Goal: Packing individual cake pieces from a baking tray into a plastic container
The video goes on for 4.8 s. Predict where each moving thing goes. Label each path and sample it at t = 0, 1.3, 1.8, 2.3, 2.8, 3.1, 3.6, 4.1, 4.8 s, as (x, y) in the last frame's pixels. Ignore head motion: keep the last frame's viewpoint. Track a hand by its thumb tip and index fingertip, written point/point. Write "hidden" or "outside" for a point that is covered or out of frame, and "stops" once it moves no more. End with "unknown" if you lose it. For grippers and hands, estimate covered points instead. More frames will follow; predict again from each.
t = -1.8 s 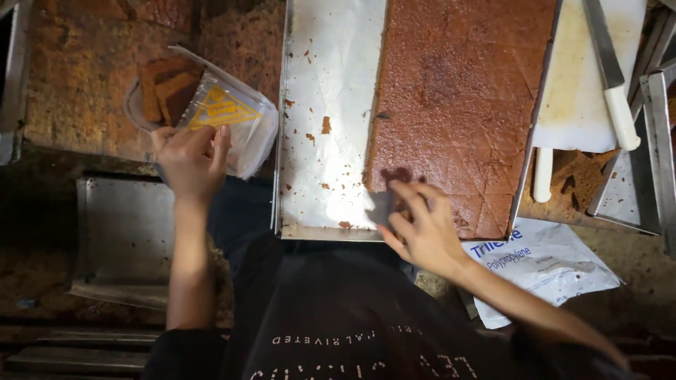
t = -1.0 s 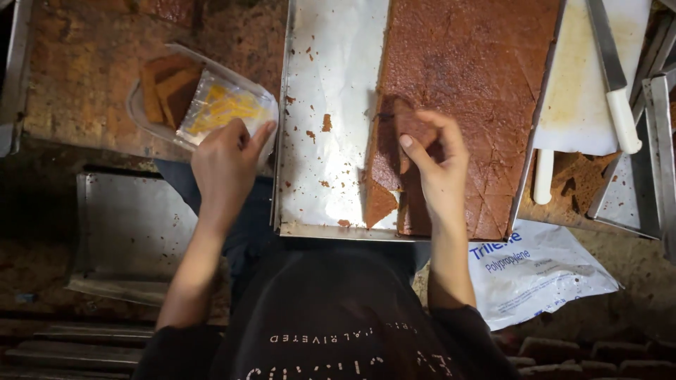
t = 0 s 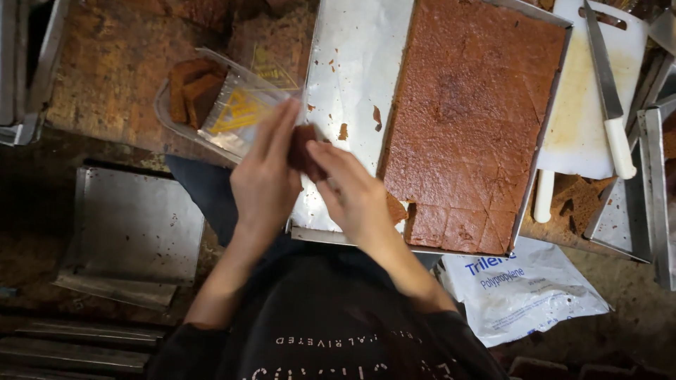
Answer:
triangular brown cake piece: (394, 209) (390, 221) (374, 145) (315, 149) (295, 149) (340, 139) hidden hidden hidden
clear bag with yellow print: hidden (251, 113) (248, 110) (249, 109) (243, 110) (347, 144) hidden hidden hidden
left hand: (290, 146)/(305, 108) (297, 136)/(282, 141) (267, 145)/(273, 136) (270, 145)/(285, 119) (284, 135)/(288, 101) (351, 193)/(376, 181) (295, 133)/(274, 147) (302, 131)/(275, 151) (284, 129)/(275, 129)
right hand: (319, 174)/(309, 150) (387, 210)/(409, 205) (384, 164)/(392, 145) (339, 164)/(331, 154) (315, 162)/(309, 154) (359, 155)/(360, 137) (376, 191)/(382, 157) (364, 192)/(391, 169) (408, 181)/(416, 175)

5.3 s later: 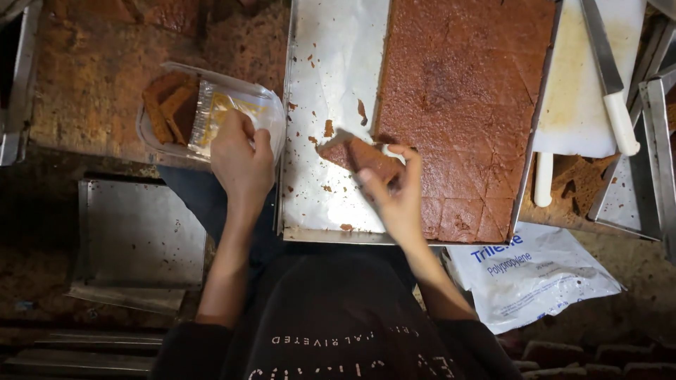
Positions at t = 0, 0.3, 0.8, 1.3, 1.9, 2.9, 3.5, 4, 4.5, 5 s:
triangular brown cake piece: (374, 161) (385, 148) (356, 132) (310, 159) (390, 160) hidden hidden hidden hidden hidden
triangular brown cake piece: (337, 154) (337, 154) (337, 154) (337, 154) (337, 154) (371, 156) (377, 126) (295, 152) (320, 143) (341, 153)
clear bag with yellow print: (232, 114) (232, 111) (233, 117) (264, 109) (383, 161) hidden hidden hidden hidden hidden
clear bag with yellow print: hidden hidden hidden hidden (224, 125) (229, 119) (230, 114) (228, 120) (261, 95) (294, 106)
left hand: (257, 127)/(249, 138) (256, 129)/(252, 118) (253, 141)/(259, 129) (295, 152)/(310, 128) (304, 165)/(306, 162) (271, 116)/(255, 146) (265, 149)/(258, 136) (265, 146)/(271, 114) (299, 147)/(309, 108) (310, 154)/(332, 109)
right hand: (366, 171)/(384, 149) (396, 159)/(399, 131) (367, 158)/(382, 131) (314, 165)/(308, 156) (419, 149)/(414, 111) (356, 172)/(363, 154) (402, 134)/(404, 122) (305, 174)/(316, 149) (340, 165)/(331, 150) (353, 178)/(346, 160)

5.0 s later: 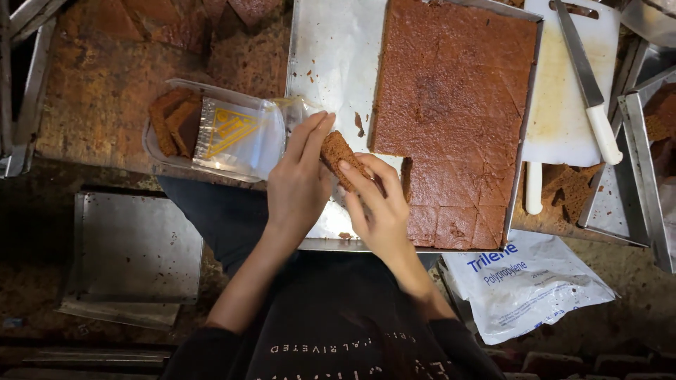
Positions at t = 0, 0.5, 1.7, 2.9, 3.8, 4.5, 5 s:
triangular brown cake piece: hidden hidden (385, 135) (354, 161) (290, 163) (343, 149) hidden
clear bag with yellow print: (299, 116) (322, 135) hidden hidden hidden hidden hidden
clear bag with yellow print: hidden (240, 136) (237, 132) (232, 131) (242, 113) (351, 172) hidden
left hand: (313, 162)/(333, 119) (359, 171)/(375, 149) (274, 167)/(265, 164) (276, 155)/(256, 168) (274, 154)/(288, 125) (357, 233)/(373, 222) (285, 150)/(253, 170)
right hand: (354, 184)/(348, 167) (366, 178)/(368, 171) (383, 171)/(380, 113) (352, 180)/(357, 158) (300, 182)/(294, 164) (349, 168)/(357, 141) (349, 163)/(367, 124)

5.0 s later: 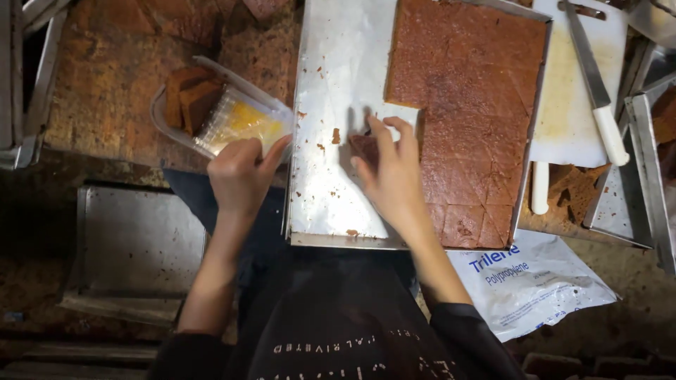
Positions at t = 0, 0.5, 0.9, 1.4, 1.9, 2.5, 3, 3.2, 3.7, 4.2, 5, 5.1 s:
triangular brown cake piece: (365, 148) (358, 139) (312, 152) (295, 144) (315, 163) hidden hidden hidden hidden hidden hidden hidden
triangular brown cake piece: hidden hidden hidden hidden hidden (397, 86) (382, 107) (383, 113) (334, 148) (390, 95) hidden hidden
clear bag with yellow print: (245, 125) (247, 113) (244, 109) (235, 110) (325, 163) hidden hidden hidden hidden hidden hidden hidden
clear bag with yellow print: hidden hidden hidden hidden (241, 123) (241, 123) (246, 120) (244, 116) (266, 101) (390, 102) hidden hidden
left hand: (292, 144)/(260, 163) (259, 146)/(252, 139) (261, 140)/(269, 134) (267, 146)/(276, 112) (345, 207)/(364, 190) (285, 142)/(279, 137) (269, 139)/(261, 140) (262, 141)/(259, 139) (296, 149)/(312, 113) (336, 181)/(349, 170) (281, 155)/(274, 133) (284, 160)/(278, 148)
right hand: (358, 156)/(377, 117) (367, 159)/(379, 142) (334, 162)/(354, 144) (305, 172)/(306, 145) (347, 148)/(340, 136) (382, 103)/(389, 65) (384, 135)/(370, 85) (361, 148)/(370, 125) (325, 171)/(346, 145) (392, 123)/(406, 76) (403, 89)/(416, 65) (399, 101)/(409, 80)

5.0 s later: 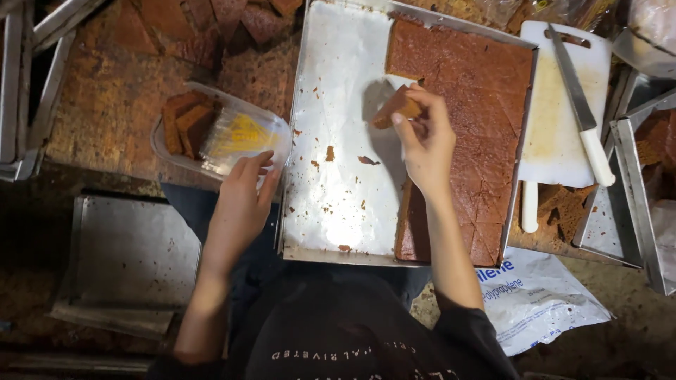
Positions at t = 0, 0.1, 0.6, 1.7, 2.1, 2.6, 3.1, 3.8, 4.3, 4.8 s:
triangular brown cake piece: (396, 108) (392, 120) (381, 132) hidden hidden hidden hidden hidden hidden hidden
triangular brown cake piece: hidden hidden (407, 43) (410, 37) (410, 36) (413, 37) (369, 126) (289, 166) (368, 158) hidden
triangular brown cake piece: hidden hidden hidden hidden hidden (392, 44) (340, 134) stops
clear bag with yellow print: hidden hidden hidden (247, 142) (250, 144) (243, 145) (246, 141) (240, 139) (371, 169) hidden
left hand: (278, 175)/(272, 155) (281, 181)/(276, 169) (259, 170)/(257, 165) (289, 162)/(269, 176) (286, 166)/(267, 180) (291, 160)/(269, 181) (277, 144)/(264, 165) (279, 162)/(285, 130) (315, 206)/(330, 191) (286, 149)/(267, 173)
right hand: (396, 117)/(408, 95) (392, 127)/(402, 109) (388, 150)/(405, 137) (384, 55)/(400, 31) (413, 58)/(422, 49) (395, 58)/(426, 27) (374, 136)/(399, 108) (313, 185)/(303, 177) (386, 131)/(404, 106) (325, 142)/(340, 127)

